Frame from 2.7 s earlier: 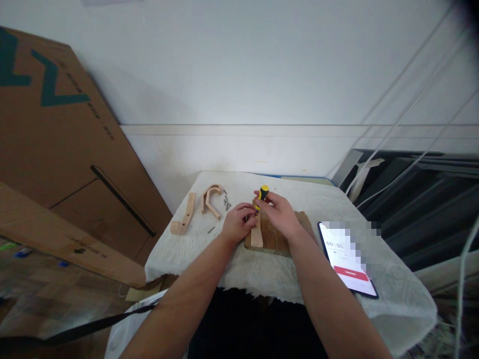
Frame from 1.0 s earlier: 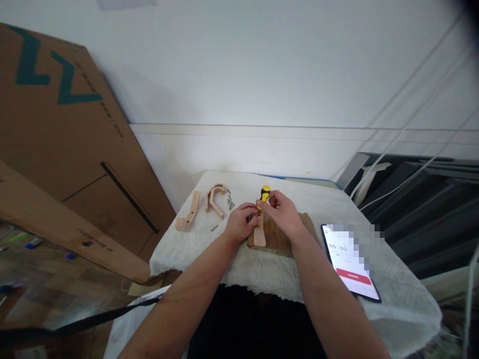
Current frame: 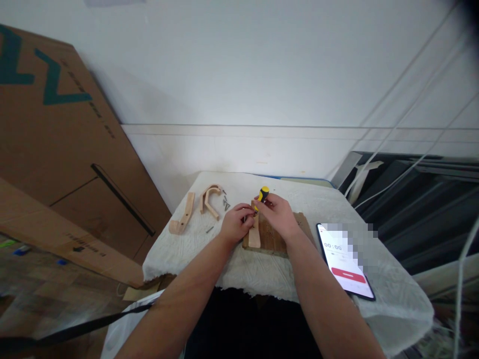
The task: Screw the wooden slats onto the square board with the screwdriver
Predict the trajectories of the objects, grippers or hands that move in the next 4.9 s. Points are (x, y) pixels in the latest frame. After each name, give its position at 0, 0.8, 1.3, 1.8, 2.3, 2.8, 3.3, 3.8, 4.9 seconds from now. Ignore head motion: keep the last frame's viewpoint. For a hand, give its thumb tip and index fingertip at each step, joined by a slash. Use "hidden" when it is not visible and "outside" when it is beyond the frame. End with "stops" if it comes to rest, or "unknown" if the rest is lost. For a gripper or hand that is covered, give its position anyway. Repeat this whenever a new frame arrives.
yellow and black screwdriver: (263, 196) (264, 198) (261, 196) (257, 195) (257, 195) (258, 196) (257, 194) (257, 194) (247, 201)

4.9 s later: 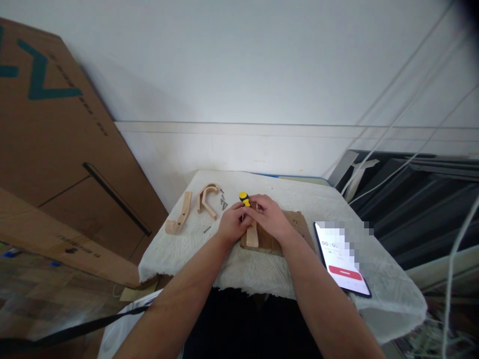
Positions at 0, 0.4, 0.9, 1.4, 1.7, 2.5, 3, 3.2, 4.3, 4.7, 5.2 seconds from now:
yellow and black screwdriver: (245, 201) (257, 195) (258, 197) (260, 197) (259, 196) (249, 189) (280, 187) (269, 196) (272, 196) (267, 199) (269, 198)
left hand: (251, 216)/(254, 216) (249, 216)/(255, 214) (249, 216)/(255, 214) (249, 217)/(255, 215) (249, 216)/(254, 215) (244, 210)/(249, 208) (243, 210)/(249, 208) (243, 210)/(249, 208) (237, 213)/(241, 213) (230, 214)/(233, 214) (235, 209)/(237, 210)
right hand: (247, 208)/(245, 202) (251, 201)/(254, 198) (250, 203)/(259, 203) (254, 202)/(252, 198) (251, 201)/(253, 199) (245, 195)/(244, 195) (271, 189)/(269, 186) (263, 197)/(261, 192) (265, 197)/(263, 191) (260, 200)/(260, 194) (260, 198)/(260, 194)

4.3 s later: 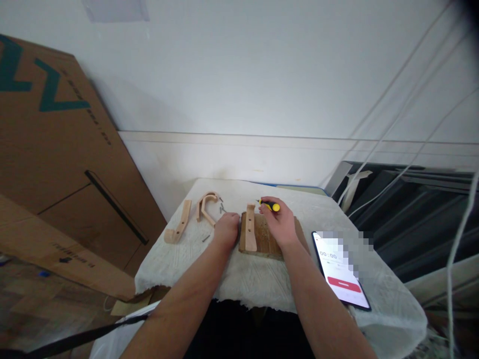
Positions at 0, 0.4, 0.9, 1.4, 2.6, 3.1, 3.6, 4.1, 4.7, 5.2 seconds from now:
yellow and black screwdriver: (271, 205) (266, 208) (268, 208) (275, 206) (272, 206) (272, 206) (266, 208) (264, 207) (259, 207) (258, 205)
small metal screw: hidden hidden (239, 217) (248, 220) (249, 227) (250, 226) (250, 227) (250, 226) (250, 226) hidden
left hand: (237, 221)/(240, 222) (229, 222)/(232, 223) (235, 218)/(236, 218) (249, 222)/(250, 218) (249, 227)/(253, 224) (252, 229)/(253, 226) stops
right hand: (264, 206)/(263, 200) (260, 210)/(259, 204) (260, 208)/(259, 204) (264, 205)/(263, 203) (264, 206)/(264, 204) (265, 207)/(263, 204) (260, 211)/(257, 209) (258, 209)/(255, 208) (257, 209)/(250, 207) (252, 211)/(253, 211)

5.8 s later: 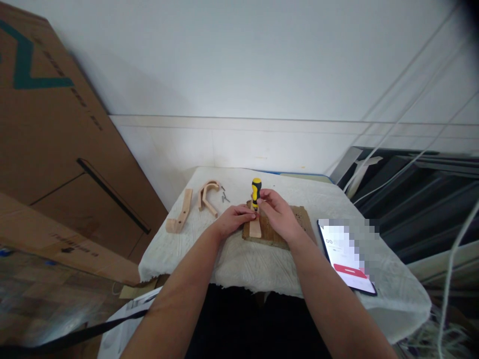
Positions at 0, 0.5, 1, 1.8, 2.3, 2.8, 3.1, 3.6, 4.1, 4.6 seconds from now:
yellow and black screwdriver: (255, 193) (266, 192) (263, 193) (264, 192) (262, 192) (259, 191) (259, 191) (259, 191) (262, 192) (257, 192)

